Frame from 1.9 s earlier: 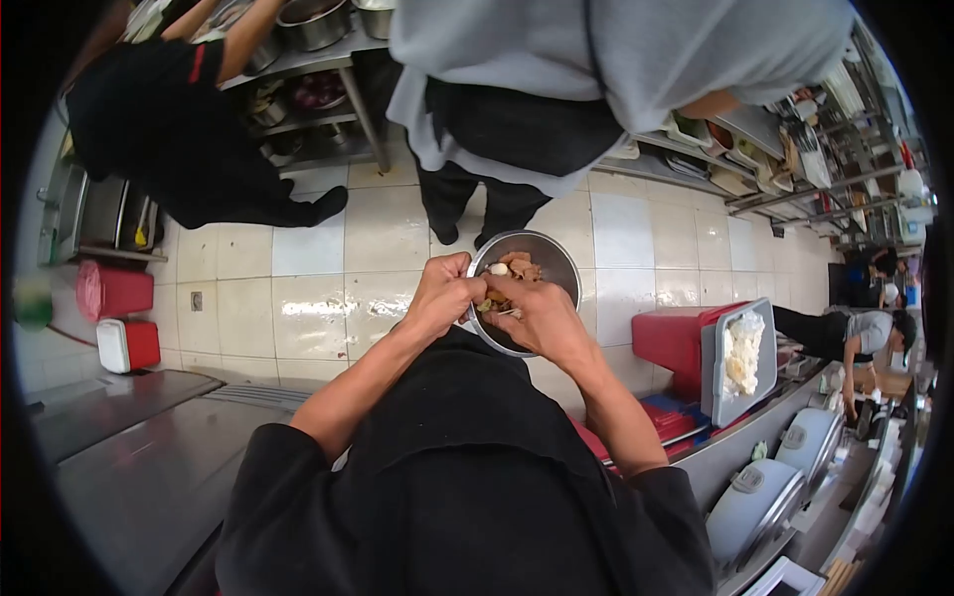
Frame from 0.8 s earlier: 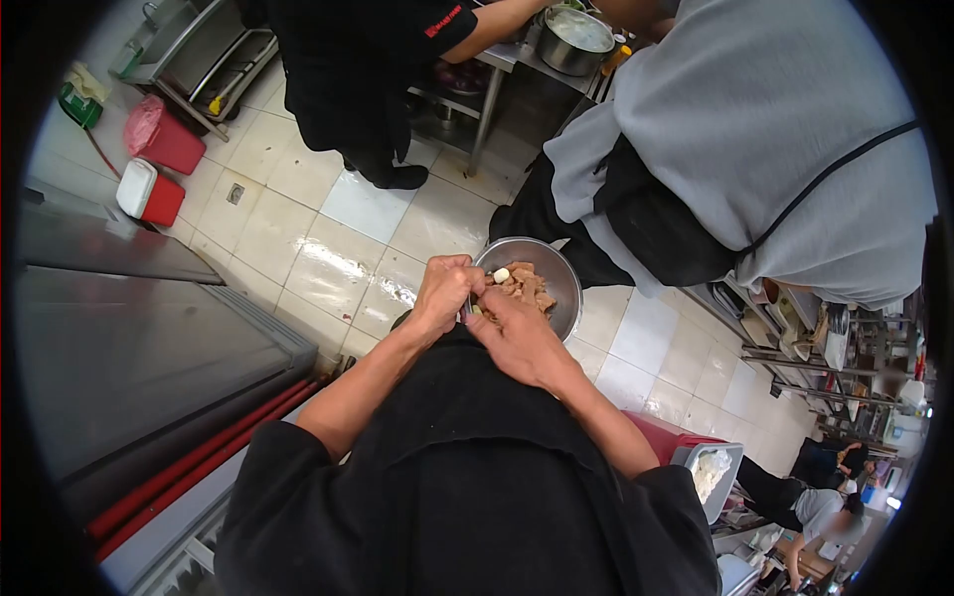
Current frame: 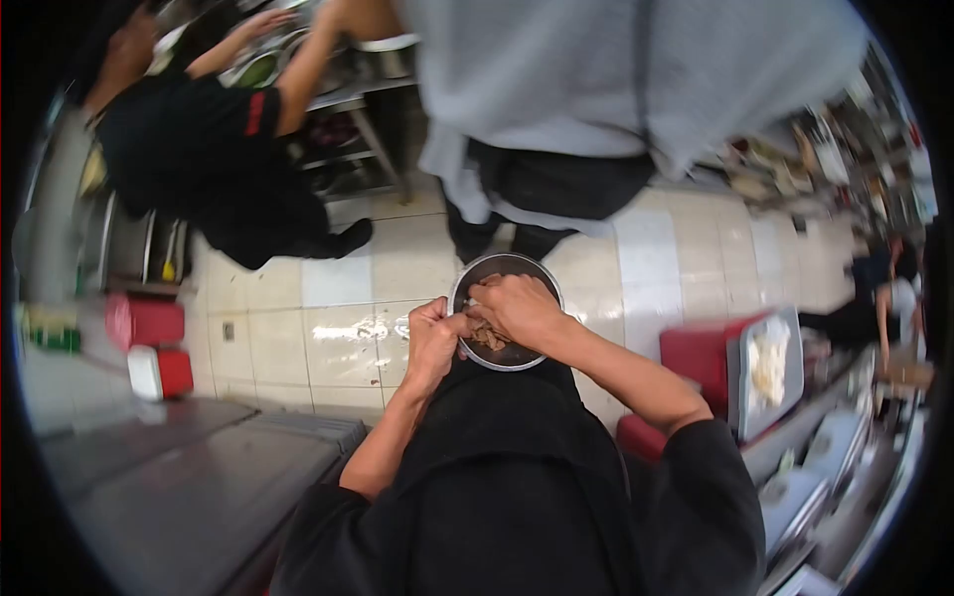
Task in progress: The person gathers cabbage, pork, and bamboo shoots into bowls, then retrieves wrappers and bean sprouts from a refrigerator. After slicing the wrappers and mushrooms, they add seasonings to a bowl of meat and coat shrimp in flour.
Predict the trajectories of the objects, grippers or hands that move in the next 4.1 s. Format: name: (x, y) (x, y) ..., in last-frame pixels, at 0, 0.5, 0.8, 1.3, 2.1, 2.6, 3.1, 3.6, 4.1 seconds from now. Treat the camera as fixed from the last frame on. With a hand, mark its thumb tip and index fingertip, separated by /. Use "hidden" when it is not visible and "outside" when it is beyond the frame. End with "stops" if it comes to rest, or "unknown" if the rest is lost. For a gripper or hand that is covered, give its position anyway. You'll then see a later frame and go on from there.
steel mixing bowl: (507, 311) (686, 306) (736, 296) (748, 216) (771, 93) (789, 89) (784, 90) (770, 134) (741, 159)
sliced marinated pork: (492, 328) (653, 306) (696, 292) (718, 226) (754, 95) (776, 98) stops
handful of garlic and ginger pieces: (616, 311) (755, 310) (743, 304) (812, 226) (780, 229) (792, 235) (810, 175) (769, 136) (743, 164)
left hand: (468, 315)/(465, 319) (664, 295)/(668, 293) (719, 280)/(720, 280) (728, 205)/(729, 204) (762, 84)/(761, 85) (787, 83)/(786, 83) (777, 83)/(778, 84) (761, 133)/(763, 133) (731, 166)/(733, 166)
right hand: (481, 300)/(486, 289) (761, 289)/(749, 292) (743, 300)/(742, 287) (804, 218)/(797, 217) (780, 219)/(778, 220) (790, 227)/(789, 228) (807, 166)/(806, 168) (783, 115)/(770, 118) (748, 157)/(744, 153)

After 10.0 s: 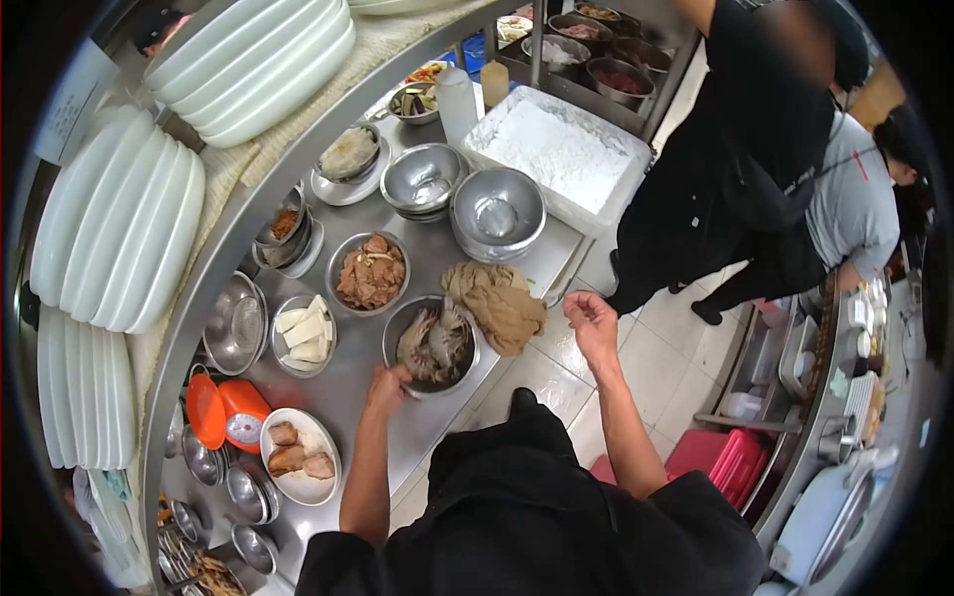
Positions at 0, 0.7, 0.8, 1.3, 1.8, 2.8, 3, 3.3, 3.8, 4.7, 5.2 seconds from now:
steel mixing bowl: (431, 344) (421, 249) (428, 239) (436, 236) (444, 191) (453, 173) (461, 170) (470, 145) (463, 164) (476, 174) (546, 116)
large raw shrimp: (414, 346) (396, 268) (401, 264) (415, 279) (421, 246) (428, 233) (433, 220) (446, 188) (448, 195) (461, 209) (519, 207)
large raw shrimp: (449, 338) (436, 239) (442, 228) (444, 230) (453, 195) (461, 176) (472, 168) (483, 142) (481, 164) (502, 180) (563, 175)
left hand: (405, 370)/(402, 361) (397, 304)/(404, 286) (407, 296)/(411, 277) (426, 295)/(408, 291) (425, 232)/(434, 253) (450, 229)/(444, 225) (441, 216)/(446, 215) (448, 186)/(460, 191) (443, 202)/(443, 210) (451, 209)/(458, 214) (521, 135)/(510, 121)
right hand: (568, 302)/(566, 296) outside outside outside outside outside outside outside (459, 109)/(444, 109) (485, 108)/(470, 107) (534, 154)/(529, 98)

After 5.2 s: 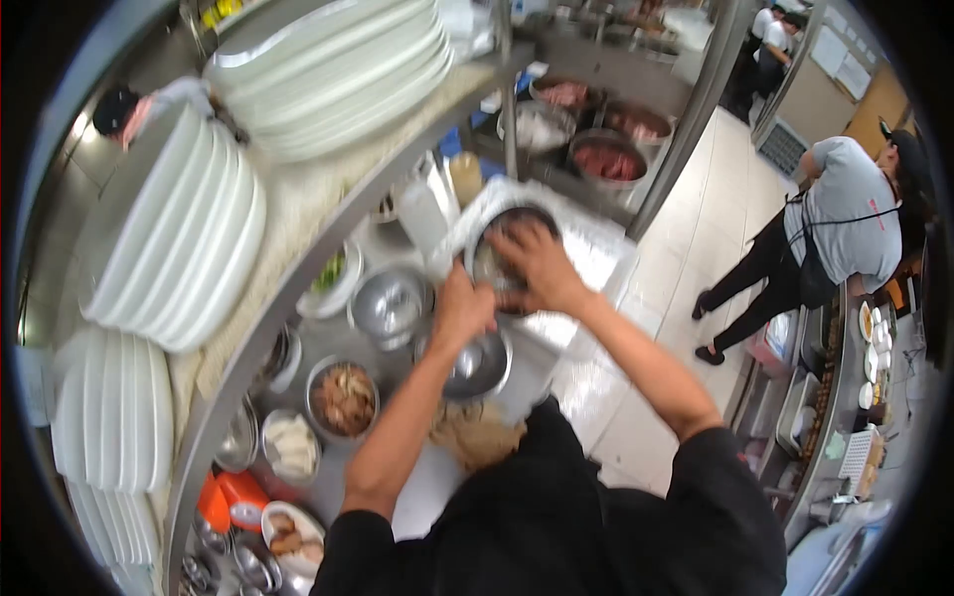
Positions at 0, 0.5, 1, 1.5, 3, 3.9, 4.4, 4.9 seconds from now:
steel mixing bowl: (511, 256) (538, 214) (482, 293) (487, 350) (493, 378) (490, 384) (490, 378) (485, 373)
large raw shrimp: (492, 328) (545, 317) (545, 317) (542, 317) (500, 266) (508, 274) (515, 242) (511, 249)
large raw shrimp: (529, 323) (586, 303) stops
left hand: (482, 281)/(473, 254) (517, 252)/(504, 202) (488, 341)/(436, 327) (503, 396)/(481, 386) (518, 417)/(505, 404) (516, 420)/(511, 412) (516, 413)/(515, 407) (511, 407)/(508, 402)
right hand: (500, 297)/(493, 231) (544, 288)/(539, 253) (528, 269)/(522, 248) (562, 330)/(529, 274) (511, 271)/(505, 236) (523, 279)/(502, 259) (533, 245)/(516, 224) (526, 258)/(507, 234)

